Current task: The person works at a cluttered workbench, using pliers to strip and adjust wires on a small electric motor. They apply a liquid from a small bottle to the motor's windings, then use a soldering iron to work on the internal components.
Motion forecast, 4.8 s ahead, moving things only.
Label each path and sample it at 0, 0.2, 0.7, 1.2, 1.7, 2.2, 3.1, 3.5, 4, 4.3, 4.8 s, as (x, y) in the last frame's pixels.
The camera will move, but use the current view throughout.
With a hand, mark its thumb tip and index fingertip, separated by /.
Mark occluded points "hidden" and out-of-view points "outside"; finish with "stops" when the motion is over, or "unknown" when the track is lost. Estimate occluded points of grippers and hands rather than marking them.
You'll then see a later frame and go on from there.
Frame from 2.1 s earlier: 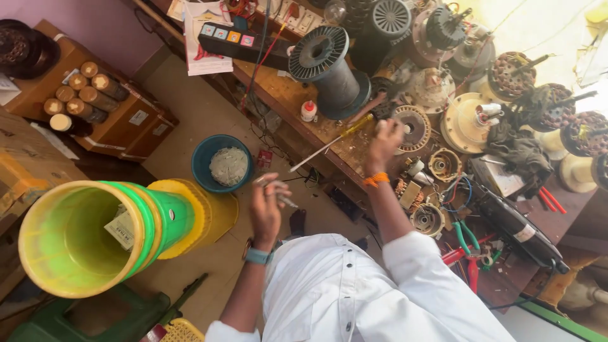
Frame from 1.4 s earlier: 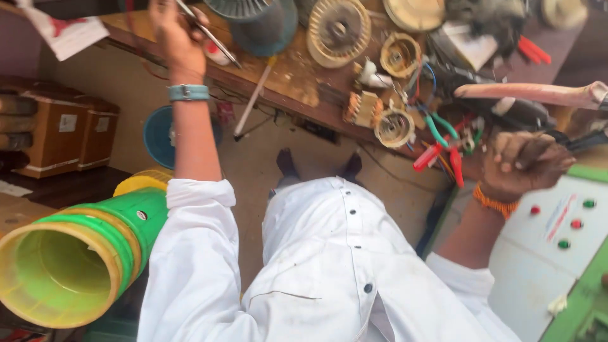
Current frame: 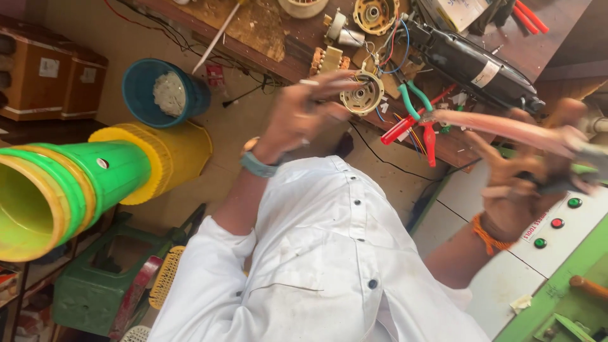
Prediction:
pliers with worn pink handles: (561, 157) (524, 135) (508, 103) (521, 127) (508, 134) (460, 112) (420, 74) (419, 71) (391, 73) (387, 74) (483, 103)
thin steel rod: (331, 84) (413, 128) (425, 127) (350, 96) (364, 82) (400, 98) (384, 92) (385, 91) (378, 88) stops
left hand: (346, 110)/(351, 74) (422, 136)/(443, 91) (423, 126)/(425, 113) (345, 64)/(360, 68) (371, 69)/(368, 66) (350, 69)/(327, 33) (344, 91)/(343, 83) (356, 91)/(355, 83) (386, 99)/(381, 60) (380, 90)/(377, 65) (378, 88)/(383, 80)
right hand: (576, 188)/(561, 125) (495, 175)/(511, 120) (480, 134)/(474, 89) (504, 130)/(489, 118) (476, 137)/(467, 127) (441, 122)/(428, 96) (392, 90)/(396, 88) (392, 88)/(395, 88) (382, 94)/(378, 77) (383, 91)/(381, 81) (454, 116)/(454, 106)

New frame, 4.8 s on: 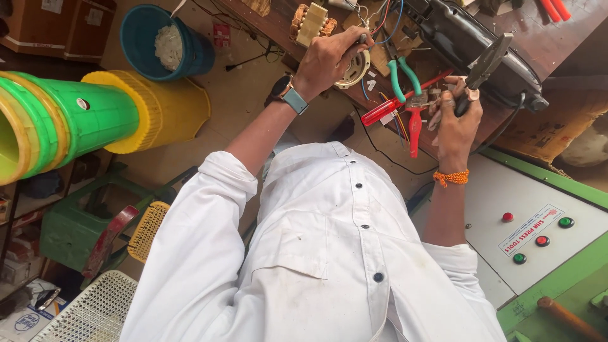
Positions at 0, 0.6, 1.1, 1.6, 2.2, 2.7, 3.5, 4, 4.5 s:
pliers with worn pink handles: (477, 78) (480, 102) (487, 52) (442, 56) (392, 71) (443, 93) (474, 108) (488, 49) (411, 53)
thin steel rod: (360, 42) (368, 48) (367, 45) (372, 54) (347, 50) (324, 46) (331, 41) (350, 53) (370, 59)
left hand: (363, 46)/(369, 36) (369, 53)/(374, 38) (371, 51)/(375, 36) (375, 60)/(377, 45) (379, 65)/(385, 55) (325, 42)/(324, 38) (335, 44)/(333, 32) (354, 55)/(357, 43) (369, 62)/(373, 48)
right hand: (445, 91)/(447, 80) (449, 112)/(452, 101) (455, 110)/(521, 45) (428, 101)/(461, 46) (402, 107)/(404, 53) (425, 116)/(453, 86) (445, 132)/(478, 104) (450, 106)/(492, 52) (409, 97)/(418, 40)

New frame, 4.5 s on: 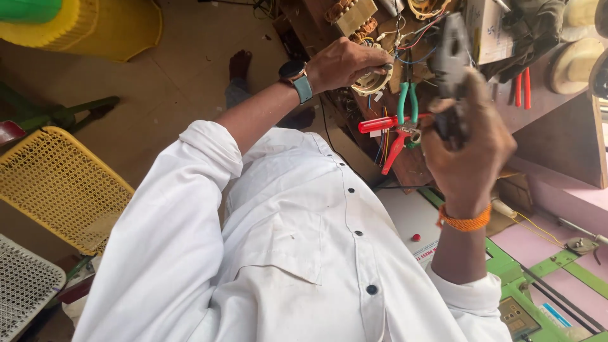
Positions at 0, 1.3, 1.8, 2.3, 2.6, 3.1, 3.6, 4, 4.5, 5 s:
pliers with worn pink handles: (452, 85) (442, 145) (438, 172) (433, 171) (424, 156) (459, 178) (409, 181) (394, 140) (425, 140) (423, 128)
thin steel rod: (384, 67) (346, 84) (342, 90) (359, 94) (377, 84) (378, 91) (370, 96) (375, 93) (335, 4) outside
left hand: (381, 70)/(390, 59) (346, 85)/(352, 76) (337, 88)/(342, 83) (352, 90)/(364, 88) (364, 84)/(377, 78) (367, 92)/(380, 84) (359, 91)/(377, 91) (363, 91)/(384, 89) outside outside
right hand: (429, 122)/(466, 78) (415, 154)/(452, 141) (412, 170)/(450, 169) (408, 172)/(440, 169) (400, 162)/(432, 155) (419, 185)/(471, 161) (389, 162)/(420, 141) (386, 147)/(415, 119) (413, 154)/(438, 137) (411, 142)/(435, 126)

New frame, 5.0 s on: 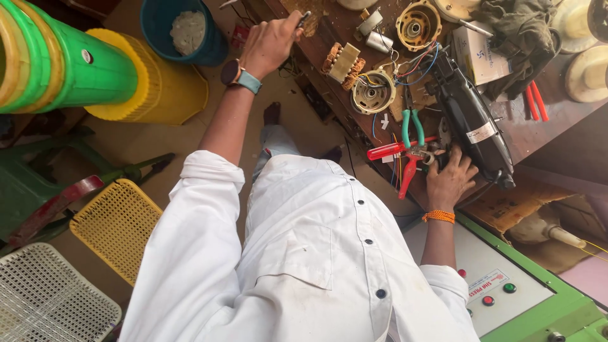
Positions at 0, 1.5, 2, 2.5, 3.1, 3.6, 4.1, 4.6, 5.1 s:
thin steel rod: (303, 20) outside outside (308, 15) (422, 67) (391, 101) (389, 92) (384, 89) (379, 84)
right hand: (434, 162)/(456, 144) (512, 244)/(541, 233) (349, 67)/(352, 31) (283, 29)/(277, 18) (452, 81)/(459, 83) (403, 119)/(410, 119) (394, 107)/(399, 98) (380, 98)/(387, 91) (373, 90)/(379, 83)

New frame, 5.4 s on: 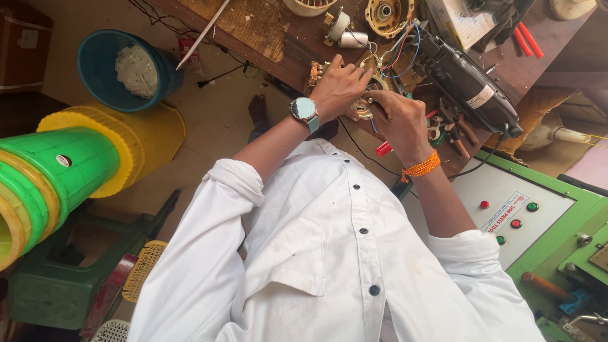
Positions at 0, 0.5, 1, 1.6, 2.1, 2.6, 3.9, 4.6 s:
thin steel rod: (371, 100) (382, 99) (381, 103) (382, 103) (378, 103) (384, 101) stops
right hand: (369, 103)/(370, 93) (387, 103)/(391, 94) (379, 106)/(384, 99) (379, 102)/(382, 94) (380, 106)/(383, 98) (381, 102)/(385, 96) (380, 100)/(387, 95) (404, 110)/(405, 92)

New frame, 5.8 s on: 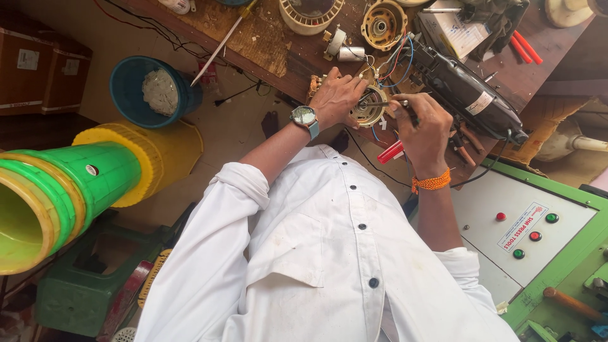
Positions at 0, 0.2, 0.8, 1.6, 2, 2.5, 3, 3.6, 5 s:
thin steel rod: (386, 104) (395, 103) (384, 108) (381, 114) (384, 109) (515, 61) (452, 166) (401, 250) (402, 194)
left hand: (355, 129)/(364, 83) (355, 130)/(363, 83) (354, 131)/(363, 81) (356, 130)/(364, 84) (358, 130)/(363, 85) (350, 118)/(350, 99) (292, 144)/(290, 140) (345, 157)/(336, 154) (286, 179)/(283, 169)
right hand: (391, 102)/(397, 97) (405, 102)/(412, 98) (387, 110)/(391, 105) (382, 117)/(385, 111) (393, 107)/(397, 102) (558, 76)/(543, 74) (488, 44)/(489, 40) (404, 245)/(402, 240) (393, 190)/(391, 184)

